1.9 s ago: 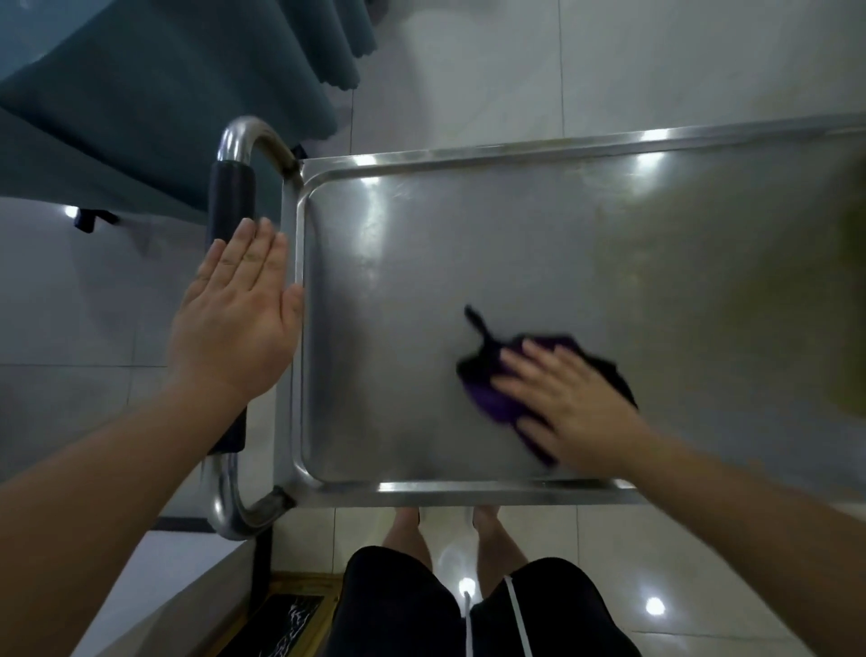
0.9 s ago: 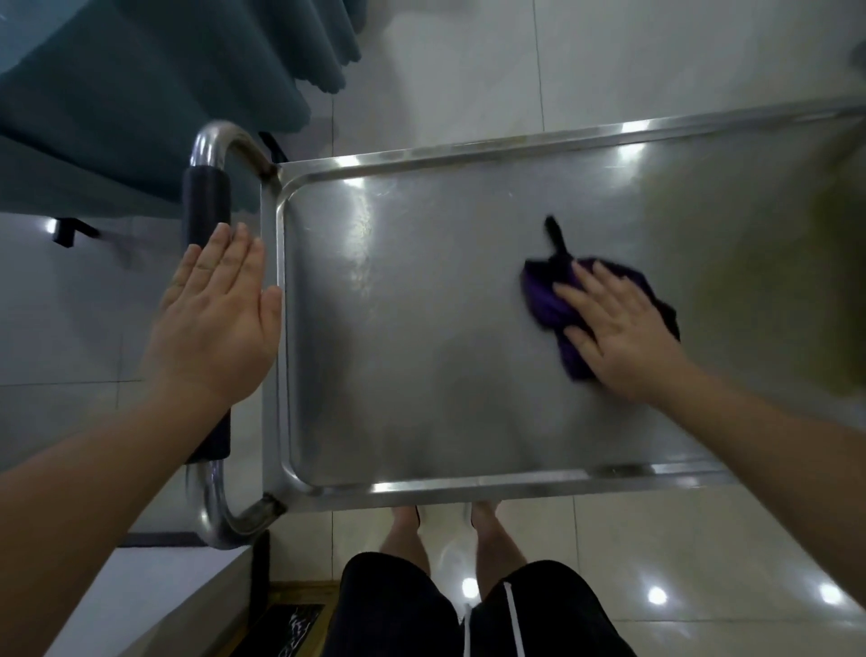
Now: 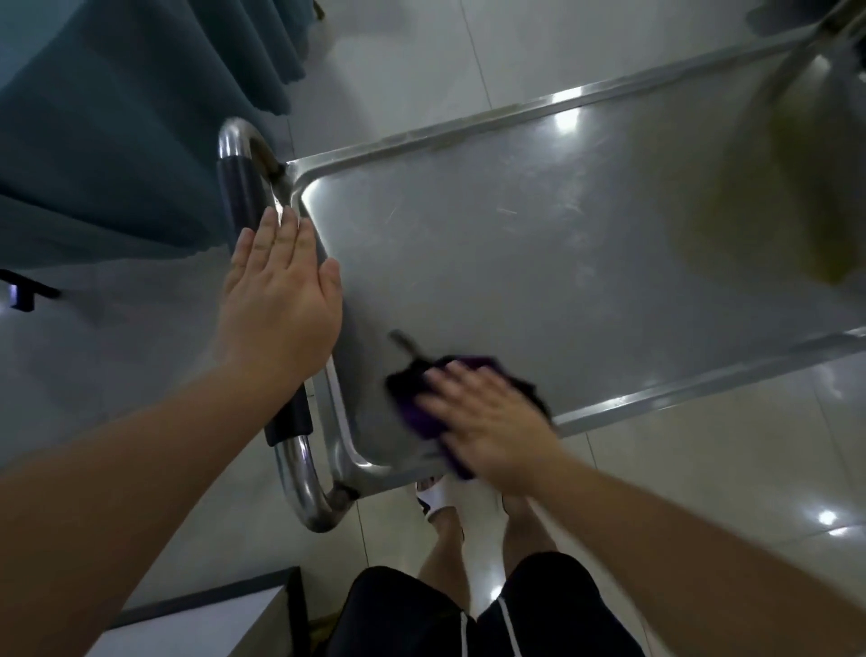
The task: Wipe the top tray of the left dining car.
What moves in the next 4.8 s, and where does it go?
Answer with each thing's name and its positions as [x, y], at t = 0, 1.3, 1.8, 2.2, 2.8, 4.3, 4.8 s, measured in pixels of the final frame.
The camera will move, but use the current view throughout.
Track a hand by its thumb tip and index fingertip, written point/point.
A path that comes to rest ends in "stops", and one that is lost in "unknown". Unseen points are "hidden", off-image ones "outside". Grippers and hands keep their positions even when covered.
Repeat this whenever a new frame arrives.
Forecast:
purple cloth with black trim: [460, 409] [594, 242] [367, 353] [601, 188] [386, 252] [388, 174] [374, 381]
left hand: [328, 255]/[296, 211] [323, 252]/[297, 206] [309, 251]/[271, 198] [308, 253]/[275, 206] [307, 253]/[278, 212] stops
right hand: [449, 430]/[429, 393] [557, 246]/[585, 210] [317, 374]/[297, 332] [572, 183]/[603, 154] [375, 277]/[347, 244] [352, 174]/[371, 137] [317, 404]/[310, 344]

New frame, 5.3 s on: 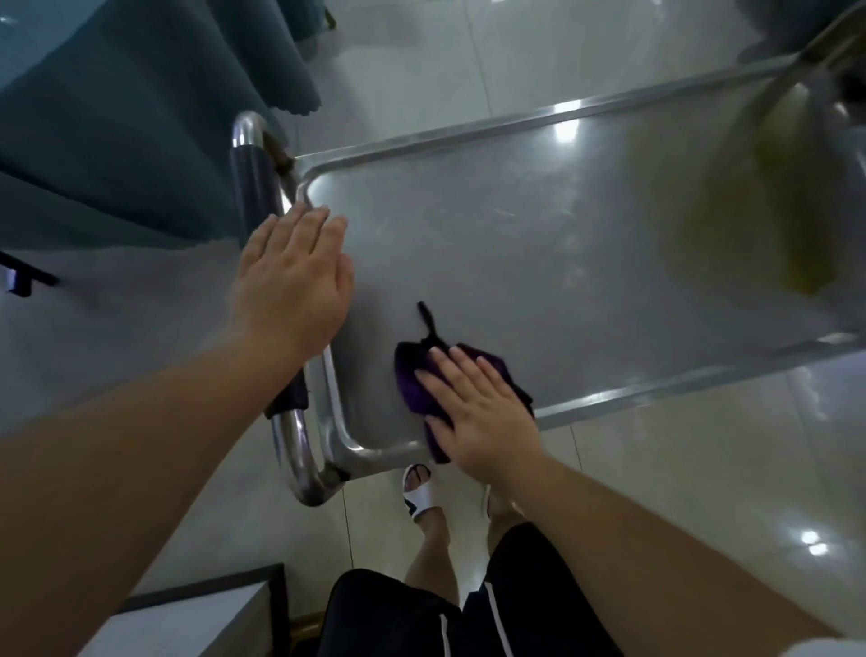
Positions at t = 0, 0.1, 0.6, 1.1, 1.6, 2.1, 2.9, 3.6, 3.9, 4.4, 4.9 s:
purple cloth with black trim: [457, 392] [498, 377] [595, 349] [669, 336] [839, 280] [651, 307] [686, 229] [781, 152] [560, 182] [773, 82] [503, 135]
left hand: [345, 250]/[339, 211] [354, 261]/[351, 226] [478, 313]/[464, 281] [573, 267]/[536, 243] [569, 276]/[529, 247] [562, 285]/[523, 252] stops
right hand: [433, 416]/[425, 369] [470, 397]/[466, 351] [568, 364]/[564, 318] [651, 354]/[634, 310] [818, 297]/[805, 257] [627, 323]/[618, 279] [656, 234]/[674, 199] [757, 137]/[789, 118] [540, 195]/[525, 161] [746, 83]/[773, 53] [481, 144]/[466, 113]

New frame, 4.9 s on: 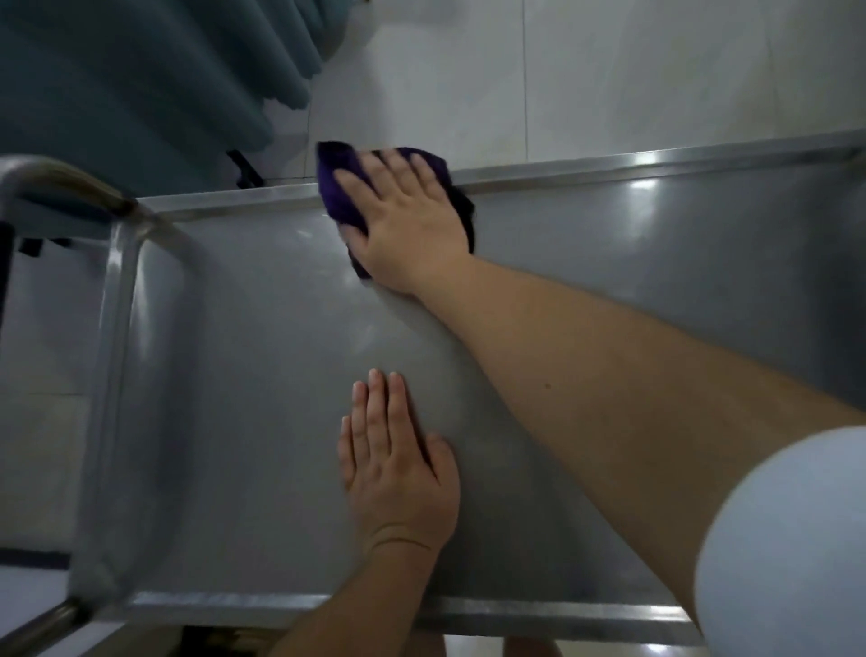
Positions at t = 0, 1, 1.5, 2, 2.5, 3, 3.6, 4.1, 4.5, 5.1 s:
purple cloth with black trim: [392, 206] outside outside [775, 188] [744, 567] [653, 197] [556, 359] [514, 378] [474, 563] [412, 266]
left hand: [428, 434]/[385, 378] [427, 438]/[382, 380] [428, 440]/[382, 379] [427, 437]/[382, 377] [427, 439]/[384, 380] [426, 438]/[383, 380] [427, 437]/[386, 380] [417, 437]/[388, 375] [250, 411]/[241, 361] [254, 430]/[240, 370]
right hand: [346, 220]/[346, 170] [859, 252]/outside [836, 610]/[865, 536] [730, 196]/[746, 136] [716, 605]/[681, 533] [603, 213]/[611, 155] [559, 399]/[526, 354] [478, 404]/[470, 346] [469, 605]/[424, 559] [376, 285]/[387, 232]

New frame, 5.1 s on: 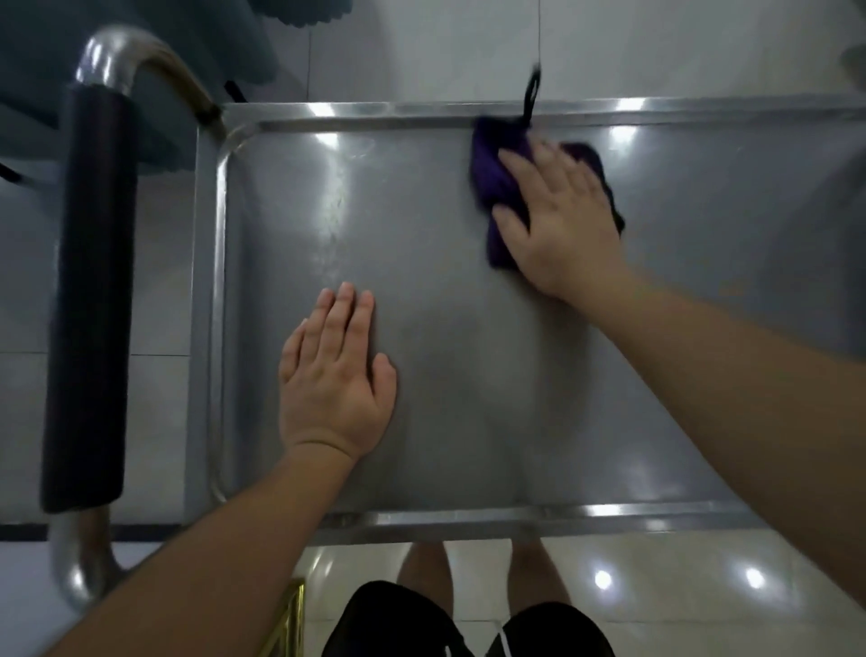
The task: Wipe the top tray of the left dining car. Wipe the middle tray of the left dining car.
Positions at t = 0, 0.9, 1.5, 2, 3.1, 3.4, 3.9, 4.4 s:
purple cloth with black trim: [539, 192] [508, 513] [502, 635] [370, 500] [480, 388] [365, 367] [450, 339] [316, 397]
left hand: [377, 353]/[355, 294] [420, 450]/[398, 388] outside/[362, 591] [300, 531]/[278, 503] [283, 446]/[275, 464] [284, 448]/[275, 463] [285, 452]/[276, 466] [286, 453]/[282, 463]
right hand: [502, 210]/[509, 157] [476, 529]/[485, 481] [497, 639]/[494, 598] [366, 503]/[373, 477] [459, 386]/[476, 360] [343, 372]/[354, 344] [426, 336]/[444, 309] [283, 406]/[276, 373]

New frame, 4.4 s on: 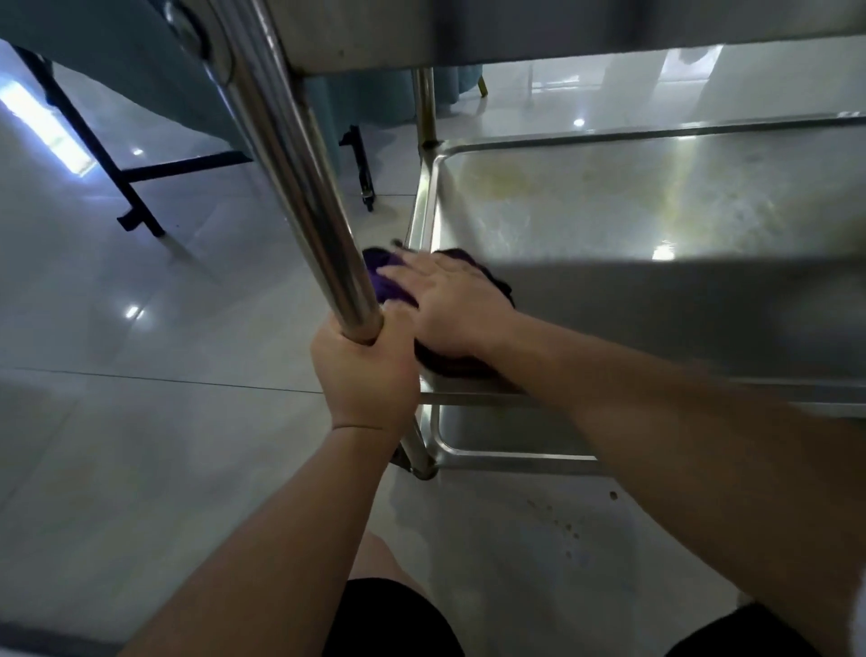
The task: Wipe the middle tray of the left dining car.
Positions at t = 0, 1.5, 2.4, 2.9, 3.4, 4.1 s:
purple cloth with black trim: [436, 303] outside outside outside outside outside
left hand: [395, 318]/[384, 340] outside/[849, 327] outside outside outside outside/[844, 303]
right hand: [390, 295]/[386, 261] outside outside outside outside outside

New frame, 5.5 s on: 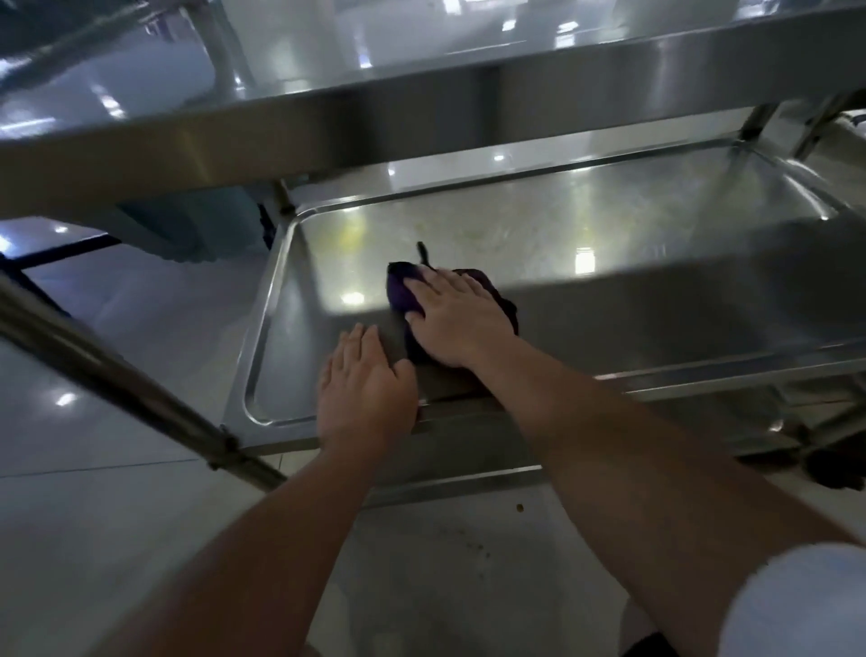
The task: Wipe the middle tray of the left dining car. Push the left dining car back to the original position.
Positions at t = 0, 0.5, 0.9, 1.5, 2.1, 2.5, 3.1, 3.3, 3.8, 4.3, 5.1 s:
purple cloth with black trim: [447, 312] [511, 294] [377, 361] [484, 420] hidden hidden outside outside outside outside outside
left hand: [396, 358]/[367, 323] [304, 369]/[265, 343] [295, 370]/[266, 347] [350, 423]/[333, 384] unknown
right hand: [411, 306]/[413, 273] [472, 283]/[500, 260] [348, 371]/[343, 330] [484, 439]/[458, 437] unknown

